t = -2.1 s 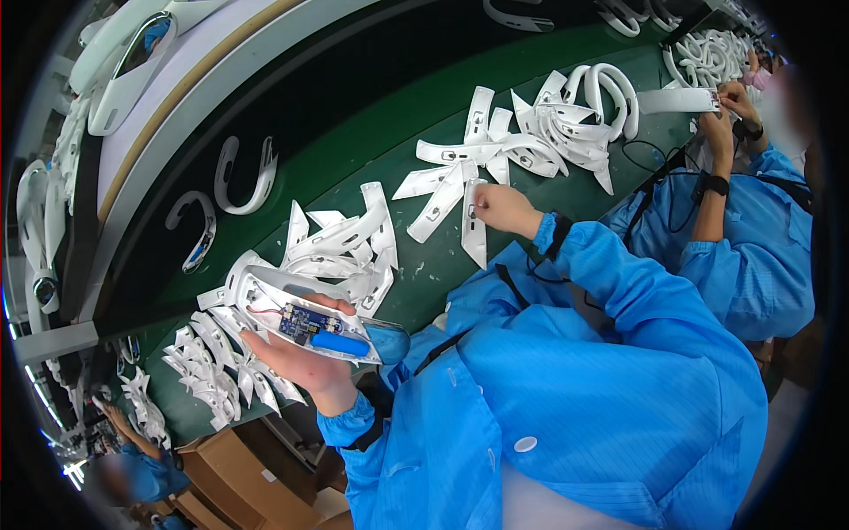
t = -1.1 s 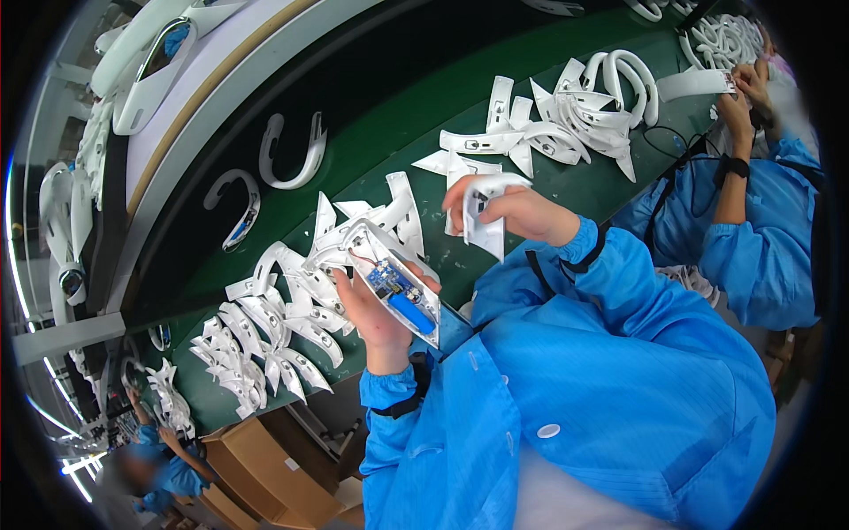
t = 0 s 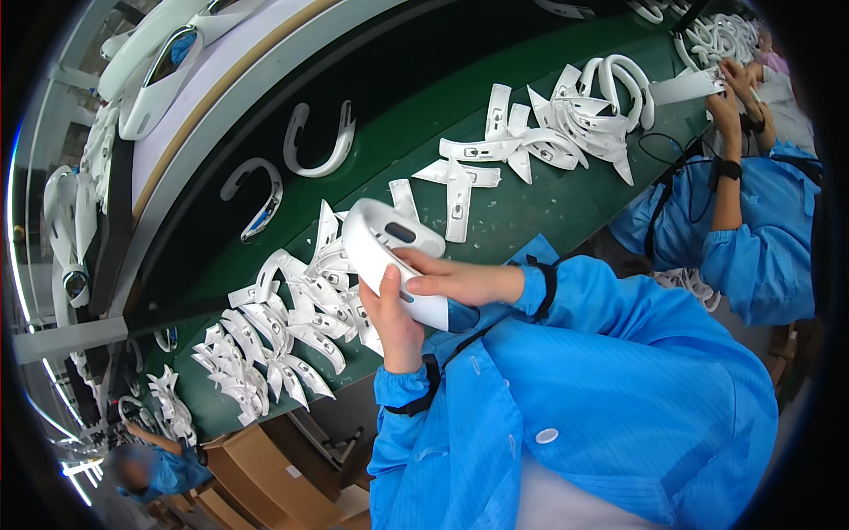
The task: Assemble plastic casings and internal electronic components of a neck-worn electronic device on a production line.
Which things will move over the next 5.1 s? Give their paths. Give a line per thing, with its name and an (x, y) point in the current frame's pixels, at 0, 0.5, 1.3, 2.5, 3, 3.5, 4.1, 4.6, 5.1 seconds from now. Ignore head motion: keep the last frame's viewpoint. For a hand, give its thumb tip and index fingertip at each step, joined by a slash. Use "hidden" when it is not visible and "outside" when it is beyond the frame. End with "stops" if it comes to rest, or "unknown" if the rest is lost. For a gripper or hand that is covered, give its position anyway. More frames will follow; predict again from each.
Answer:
white neck fan body: (378, 232) (393, 190) (400, 188) (393, 189) (391, 212) (381, 217) (362, 211) (385, 216) (376, 203)
white curved plastic cover: (395, 276) (383, 266) (392, 261) (390, 275) (393, 306) (390, 310) (434, 264) (455, 263) (446, 249)
left hand: (391, 265)/(378, 248) (427, 291)/(354, 261) (384, 280)/(355, 250) (333, 255)/(352, 248) (329, 252)/(362, 251) (325, 250)/(356, 254) (376, 256)/(410, 235) (428, 264)/(453, 272) (411, 253)/(441, 249)
right hand: (407, 286)/(390, 249) (416, 265)/(388, 250) (420, 319)/(388, 254) (412, 301)/(398, 281) (417, 329)/(420, 320) (423, 330)/(416, 324) (428, 206)/(410, 256) (418, 185)/(410, 228) (441, 193)/(410, 216)

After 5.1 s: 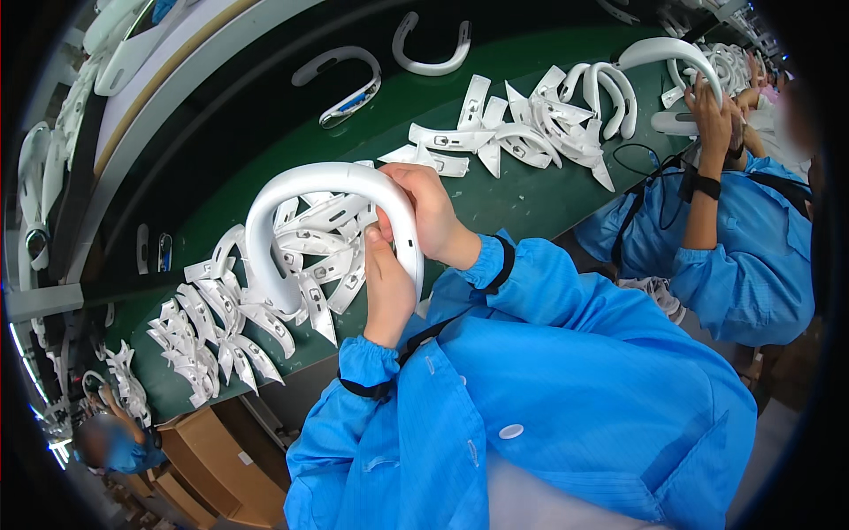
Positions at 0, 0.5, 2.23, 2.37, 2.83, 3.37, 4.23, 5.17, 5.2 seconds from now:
white neck fan body: (334, 178) (353, 176) (310, 113) (288, 116) (278, 81) (317, 78) (355, 70) stops
white curved plastic cover: (403, 232) (395, 230) (333, 228) (333, 224) (330, 202) hidden hidden hidden hidden
white neck fan body: (358, 72) (358, 72) (358, 72) (358, 72) (358, 72) (358, 72) outside (288, 237) (290, 237)
left hand: (367, 233)/(399, 233) (358, 221)/(392, 213) (327, 265)/(351, 245) (336, 264)/(358, 253) (285, 309)/(290, 286) (311, 289)/(322, 285) (371, 229)/(386, 225) (240, 244)/(308, 209) (241, 245)/(309, 210)
right hand: (402, 171)/(368, 193) (394, 181)/(372, 193) (341, 264)/(319, 190) (345, 261)/(316, 196) (331, 209)/(300, 192) (360, 110)/(357, 105) outside (350, 241)/(341, 237) (350, 242)/(341, 239)

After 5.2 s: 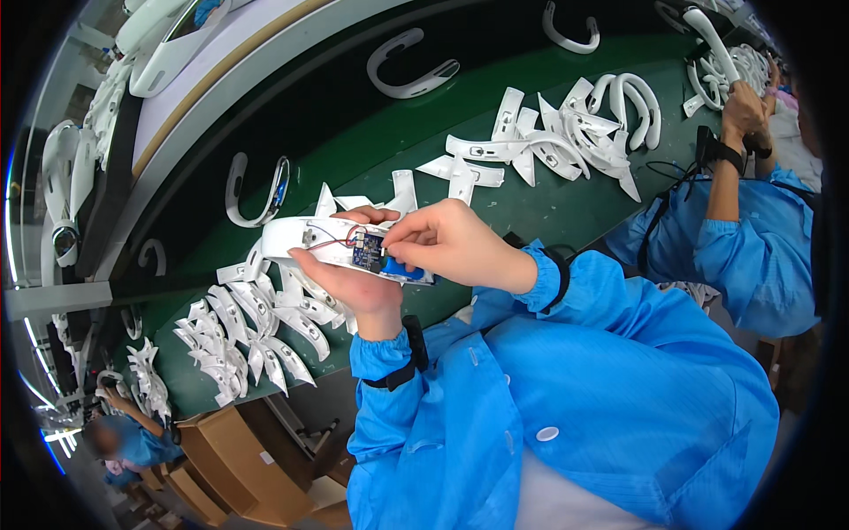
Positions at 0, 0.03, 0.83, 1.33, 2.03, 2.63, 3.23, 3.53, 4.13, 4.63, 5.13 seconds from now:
white neck fan body: (332, 245) (334, 245) (319, 258) (339, 261) (365, 274) (379, 273) (388, 274) (408, 285) (382, 275) (384, 255) (389, 230)
white curved plastic cover: (460, 185) (460, 185) (460, 185) (460, 185) (460, 185) (460, 185) (460, 185) (460, 202) (479, 188) (407, 259) (407, 265)
left hand: (288, 252)/(359, 220) (290, 253)/(360, 221) (290, 267)/(353, 220) (277, 266)/(343, 228) (303, 250)/(360, 225) (320, 246)/(372, 215) (320, 250)/(381, 217) (336, 263)/(412, 249) (320, 270)/(379, 239) (358, 249)/(388, 224) (371, 243)/(388, 233)
right hand: (400, 252)/(390, 247) (400, 253)/(390, 249) (405, 255)/(393, 247) (466, 236)/(466, 233) (426, 280)/(412, 267) (416, 300)/(406, 286) (426, 307)/(410, 293) (459, 191)/(445, 173) (472, 151)/(454, 151) (395, 224)/(389, 215) (415, 241)/(393, 245)

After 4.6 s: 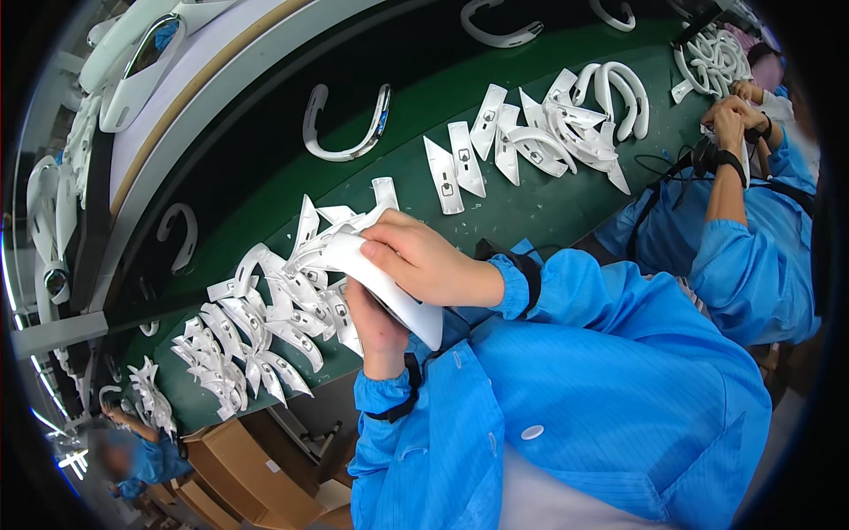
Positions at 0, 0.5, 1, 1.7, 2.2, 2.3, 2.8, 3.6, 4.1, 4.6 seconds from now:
white neck fan body: (365, 272) (368, 247) (385, 196) (396, 209) (397, 220) (402, 220) (366, 213) (372, 207) (380, 207) (378, 220)
white curved plastic cover: (385, 281) (386, 283) (374, 266) (386, 280) (392, 291) (397, 294) (361, 306) (373, 318) (379, 312) (384, 306)
left hand: (337, 270)/(367, 240) (349, 263)/(368, 249) (411, 299)/(343, 267) (402, 305)/(359, 256) (409, 307)/(367, 251) (412, 305)/(371, 253) (303, 264)/(361, 251) (302, 243)/(367, 290) (302, 280)/(369, 254) (304, 278)/(352, 248)
right hand: (371, 246)/(364, 235) (394, 260)/(374, 262) (401, 279)/(370, 265) (422, 342)/(384, 275) (416, 333)/(386, 284) (419, 339)/(387, 280) (419, 353)/(376, 306) (397, 322)/(403, 332) (389, 304)/(404, 335) (391, 277)/(384, 328)

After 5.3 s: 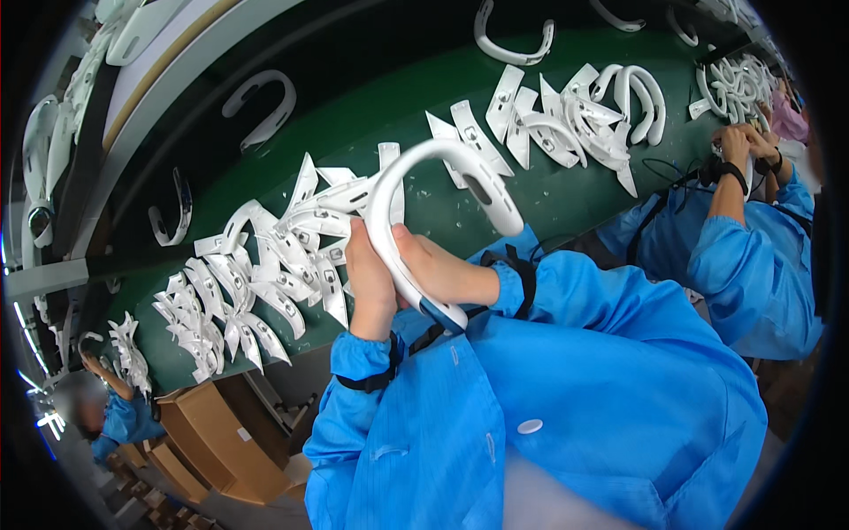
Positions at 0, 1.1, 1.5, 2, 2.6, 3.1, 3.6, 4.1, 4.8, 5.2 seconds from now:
white neck fan body: (405, 166) (396, 180) (409, 178) (402, 166) (426, 167) (385, 174) (354, 224) (321, 186) (366, 195) (357, 201)
white curved plastic cover: (389, 252) (385, 268) (394, 258) (385, 259) (401, 263) (381, 260) (381, 284) (336, 257) (339, 274) (328, 290)
left hand: (351, 221)/(387, 226) (340, 233)/(394, 251) (349, 241)/(397, 244) (331, 226)/(386, 237) (347, 266)/(398, 238) (340, 236)/(385, 230) (350, 259)/(362, 242) (292, 228)/(328, 231) (314, 278)/(346, 245) (305, 306)/(323, 261)
right hand: (397, 232)/(381, 269) (420, 307)/(396, 303) (419, 295)/(399, 258) (399, 248)/(377, 263) (406, 253)/(388, 258) (405, 243)/(383, 264) (425, 242)/(414, 240) (367, 259)/(346, 250) (352, 298)/(334, 276) (335, 326)/(321, 287)

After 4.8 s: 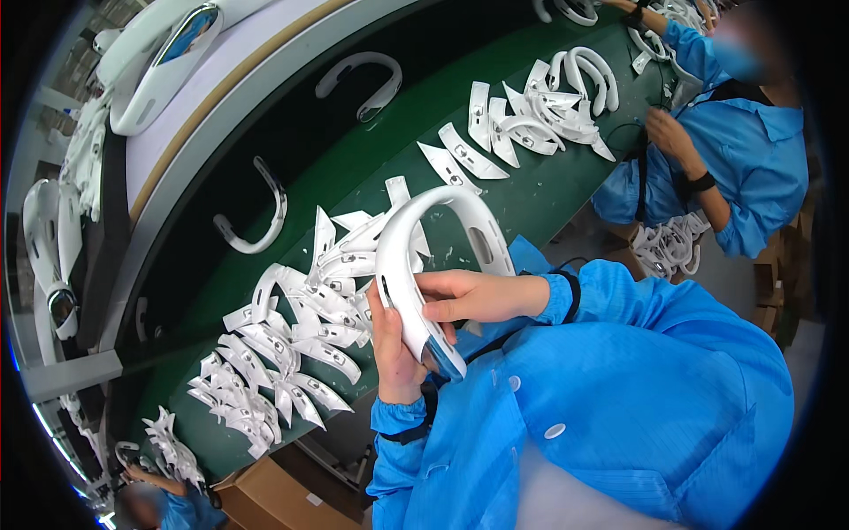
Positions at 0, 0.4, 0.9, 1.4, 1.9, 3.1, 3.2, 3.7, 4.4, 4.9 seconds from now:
white neck fan body: (407, 223) (403, 228) (382, 235) (368, 229) (365, 231) (362, 230) (354, 229) (364, 220) (313, 223) (310, 219)
white curved plastic cover: (401, 298) (396, 314) (374, 317) (374, 307) (369, 311) (358, 316) (353, 314) (359, 311) (403, 285) (389, 284)
left hand: (382, 307)/(395, 273) (378, 335)/(377, 293) (342, 324)/(383, 296) (293, 303)/(334, 270) (315, 306)/(347, 276) (399, 338)/(357, 293) (397, 333)/(343, 297) (404, 336)/(374, 304) (377, 302)/(407, 282) (359, 296)/(400, 287)
right hand: (423, 313)/(395, 302) (418, 341)/(390, 313) (390, 329)/(368, 307) (374, 247)/(352, 295) (365, 264)/(344, 306) (353, 328)/(329, 291) (354, 325)/(331, 292) (356, 308)/(339, 288) (375, 225)/(371, 256) (359, 224)/(354, 240)

